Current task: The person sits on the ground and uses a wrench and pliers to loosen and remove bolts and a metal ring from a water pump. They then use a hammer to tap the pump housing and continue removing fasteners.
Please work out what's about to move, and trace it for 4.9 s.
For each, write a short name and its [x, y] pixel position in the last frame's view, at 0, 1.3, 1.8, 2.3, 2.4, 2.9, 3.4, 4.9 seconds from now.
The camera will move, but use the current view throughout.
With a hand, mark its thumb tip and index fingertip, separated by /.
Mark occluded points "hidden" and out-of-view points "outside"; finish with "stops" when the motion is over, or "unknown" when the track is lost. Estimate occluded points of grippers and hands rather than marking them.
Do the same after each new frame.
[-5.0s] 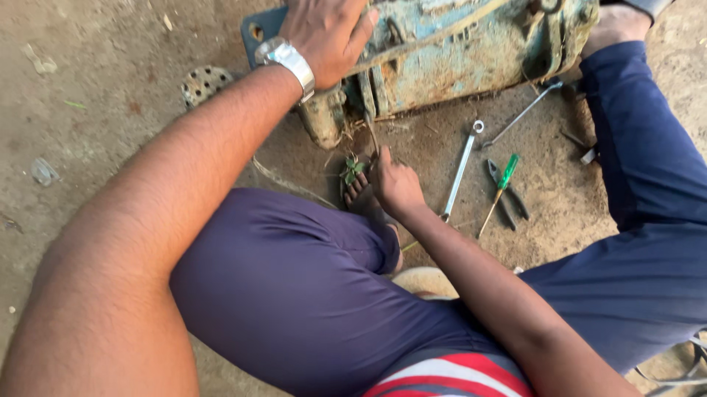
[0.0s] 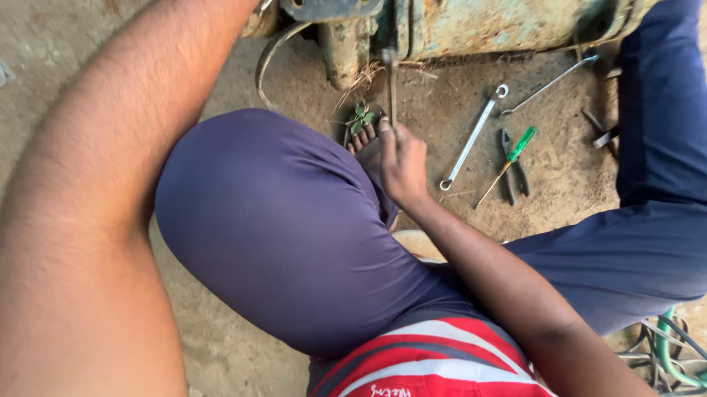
dark open-ended wrench: [393, 116] [458, 88] [449, 88] [442, 91] [440, 92] [417, 125] [428, 106] [415, 101]
right hand: [390, 119]/[386, 135] [463, 97]/[457, 102] [454, 99]/[449, 105] [447, 118]/[442, 81] [433, 121]/[420, 102] [418, 156]/[428, 157] [396, 149]/[389, 151] [408, 73]/[404, 80]

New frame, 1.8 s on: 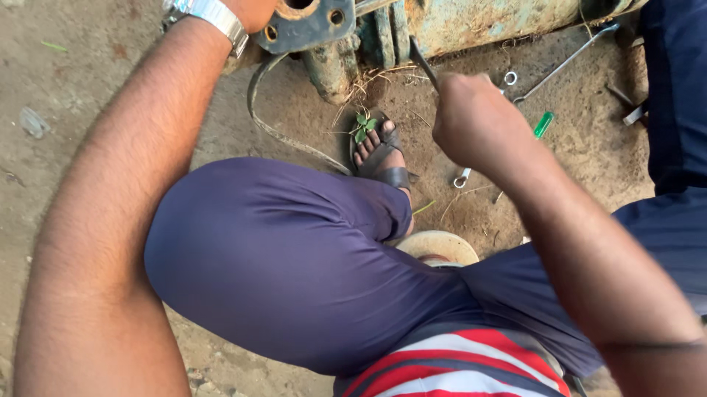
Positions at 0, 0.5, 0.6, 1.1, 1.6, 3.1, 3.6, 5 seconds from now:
dark open-ended wrench: [444, 92] [435, 97] [433, 99] [417, 132] [422, 115] [416, 103] [438, 103] [441, 90]
right hand: [451, 103]/[446, 109] [444, 124]/[434, 88] [429, 130]/[414, 112] [420, 164]/[432, 162] [392, 163]/[387, 165] [405, 76]/[402, 82] [431, 107]/[431, 104] [439, 92]/[439, 101]

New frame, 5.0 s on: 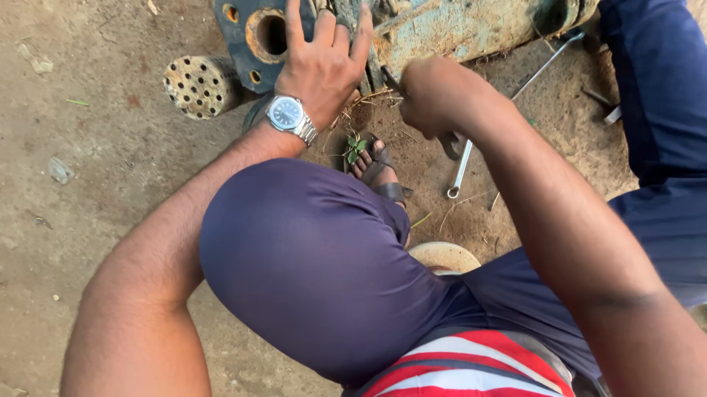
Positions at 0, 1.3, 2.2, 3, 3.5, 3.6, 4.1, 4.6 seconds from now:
dark open-ended wrench: [418, 108] [419, 112] [393, 116] [422, 103] [415, 97] [408, 125] [411, 123] [420, 100]
left hand: [344, 61]/[360, 8] [345, 75]/[363, 22] [340, 70]/[363, 27] [338, 74]/[372, 16] [336, 67]/[360, 30] [335, 68]/[359, 25] [339, 69]/[362, 22] [337, 71]/[360, 31]
right hand: [416, 110]/[418, 118] [409, 115]/[408, 108] [388, 117]/[399, 122] [421, 102]/[421, 110] [407, 100]/[421, 106] [410, 121]/[417, 115] [402, 126]/[410, 128] [417, 95]/[419, 102]

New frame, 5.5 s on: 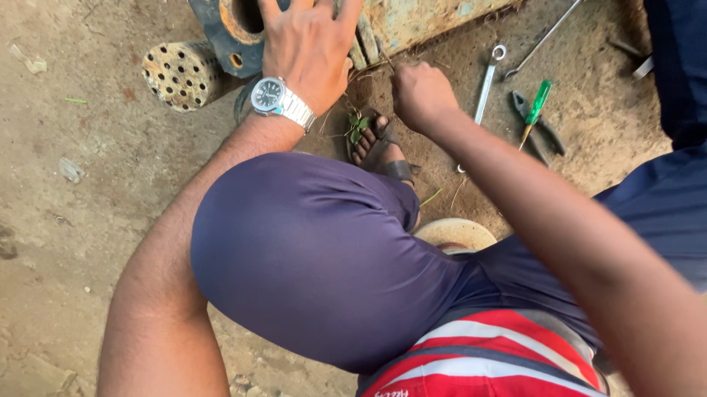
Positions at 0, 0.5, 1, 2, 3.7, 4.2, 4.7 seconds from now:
dark open-ended wrench: [400, 86] [421, 79] [419, 69] [418, 37] [530, 145] [557, 54] [494, 4]
left hand: [336, 47]/[350, 2] [329, 44]/outside [325, 33]/outside [340, 36]/outside unknown
right hand: [400, 82]/[404, 87] [417, 84]/[421, 82] [398, 53]/[403, 63] [411, 56]/[406, 36] [524, 123]/[540, 102] [540, 70]/[524, 71] outside/[484, 8]

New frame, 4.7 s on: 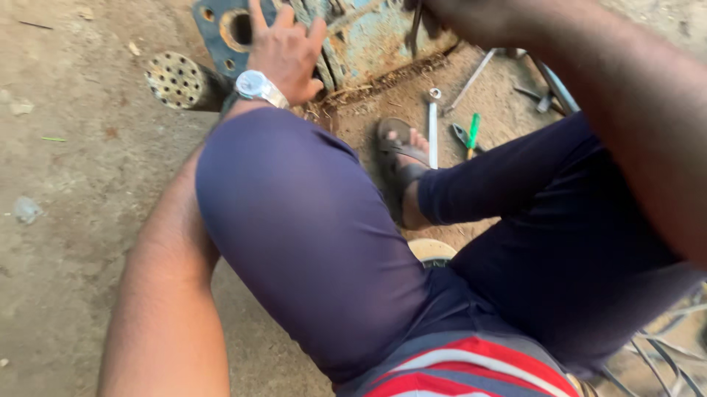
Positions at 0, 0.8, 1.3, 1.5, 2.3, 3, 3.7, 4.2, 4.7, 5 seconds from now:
dark open-ended wrench: [418, 20] [409, 60] [386, 99] [378, 125] [385, 37] [406, 81] [379, 119] [395, 43] [398, 113] [419, 102]
left hand: [319, 79]/[314, 23] [321, 56]/[324, 45] [313, 63]/[321, 48] [316, 58]/[322, 40] [320, 57]/[320, 49] [320, 58]/[325, 43] [322, 56]/[325, 42] [321, 60]/[327, 38] [321, 60]/[331, 36] [316, 58]/[348, 6]
right hand: outside/[412, 27] [389, 79]/[386, 78] [387, 111]/[380, 103] [404, 140]/[388, 139] [369, 52]/[375, 59] [396, 92]/[388, 87] [392, 125]/[380, 119] [376, 59]/[379, 64] [396, 121]/[382, 112] [406, 106]/[403, 96]

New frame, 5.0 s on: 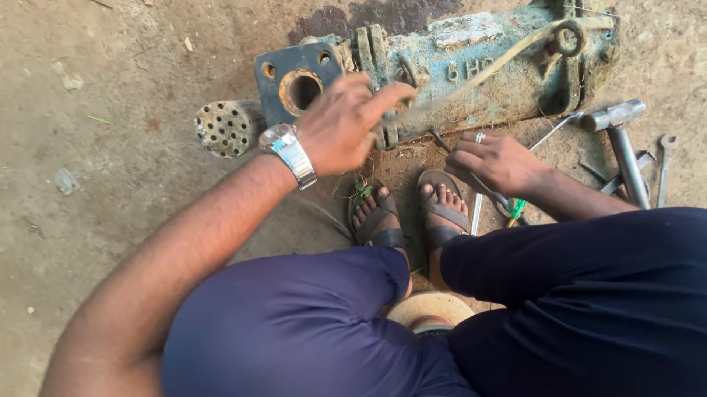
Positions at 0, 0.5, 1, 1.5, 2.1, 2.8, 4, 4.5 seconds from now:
dark open-ended wrench: [471, 173] [483, 172] [494, 116] [443, 87] [461, 100] [438, 177] [460, 123] [443, 80]
dirty flat power cable: [444, 98] [327, 97] outside [428, 2] [428, 2] [428, 2] hidden hidden
left hand: [373, 127]/[421, 90] [216, 197]/[208, 181] [359, 58]/outside [369, 113]/[365, 88] [370, 114]/[371, 89] [366, 120]/[367, 93] [367, 121]/[368, 91] [365, 121]/[361, 103]
right hand: [455, 172]/[455, 162] [463, 167]/[470, 159] [462, 125]/[455, 134] [421, 105]/[425, 126] [434, 115]/[435, 128] [435, 185]/[430, 173] [423, 140]/[429, 139] [421, 99]/[425, 118]

